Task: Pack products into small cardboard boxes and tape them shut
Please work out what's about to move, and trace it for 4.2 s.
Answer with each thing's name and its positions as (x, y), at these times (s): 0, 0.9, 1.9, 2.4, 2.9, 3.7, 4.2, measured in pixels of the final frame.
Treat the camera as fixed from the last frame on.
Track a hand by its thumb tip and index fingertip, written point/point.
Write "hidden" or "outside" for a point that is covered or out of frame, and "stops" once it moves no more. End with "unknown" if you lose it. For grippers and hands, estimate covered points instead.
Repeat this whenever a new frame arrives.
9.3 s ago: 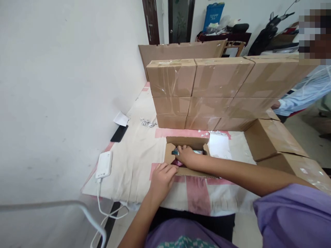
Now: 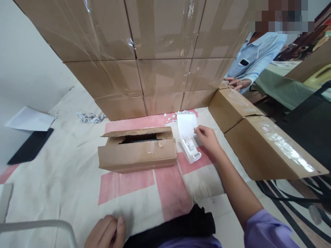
left hand: (123, 216)/(123, 233) (209, 173)/(215, 165) unknown
right hand: (195, 129)/(197, 136) (196, 141)/(199, 152) (195, 158)/(202, 165) (192, 159)/(199, 169) (191, 160)/(199, 170) (192, 163)/(201, 172) (191, 165)/(199, 172)

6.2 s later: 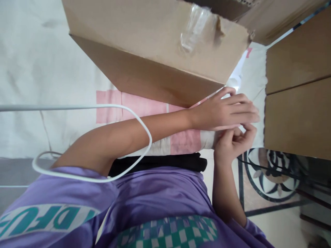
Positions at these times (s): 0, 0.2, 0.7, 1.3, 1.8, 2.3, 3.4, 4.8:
small cardboard box with torn tape patch: (158, 48) (158, 48) (158, 48) (168, 71) (174, 81) (171, 81) (162, 77) (163, 77)
strip of clear tape: hidden hidden hidden hidden (165, 14) (185, 29) (187, 26) (180, 32)
left hand: (241, 121)/(251, 125) (244, 120)/(253, 131) (261, 146)/(254, 152) unknown
right hand: (231, 126)/(238, 123) (230, 127)/(234, 123) (257, 122)/(243, 123) (211, 39)/outside (215, 53)/outside (217, 50)/outside (219, 54)/outside (212, 39)/(207, 43)

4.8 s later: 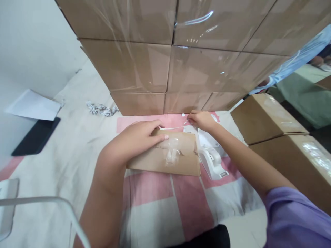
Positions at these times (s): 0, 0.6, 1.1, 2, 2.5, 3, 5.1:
small cardboard box with torn tape patch: (163, 152) (166, 150) (173, 150) (177, 149) (177, 150) (168, 152) hidden
small white paper label: (186, 123) (194, 114) (194, 126) (194, 158) (194, 157) hidden (182, 156)
right hand: (190, 120)/(188, 120) (197, 112)/(194, 113) (199, 158)/(200, 162) (196, 162)/(192, 158) (198, 163)/(194, 164) (196, 171)/(196, 160) (184, 161)/(181, 161)

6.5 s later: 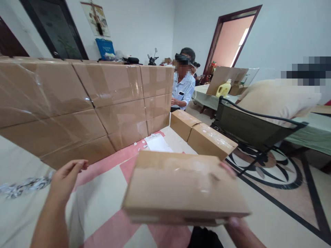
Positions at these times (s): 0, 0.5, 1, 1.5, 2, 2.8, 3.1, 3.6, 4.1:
small cardboard box with torn tape patch: (184, 187) (215, 171) (235, 162) (209, 141) (170, 155) hidden hidden hidden hidden
strip of clear tape: hidden hidden (243, 159) (212, 138) hidden hidden hidden hidden hidden
small empty cardboard box: hidden hidden hidden hidden (19, 136) (19, 136) (24, 127) (21, 129) outside
left hand: (79, 162)/(83, 164) (104, 168)/(106, 169) (105, 169)/(106, 170) (106, 168)/(108, 169) (82, 168)/(85, 168) outside outside outside outside

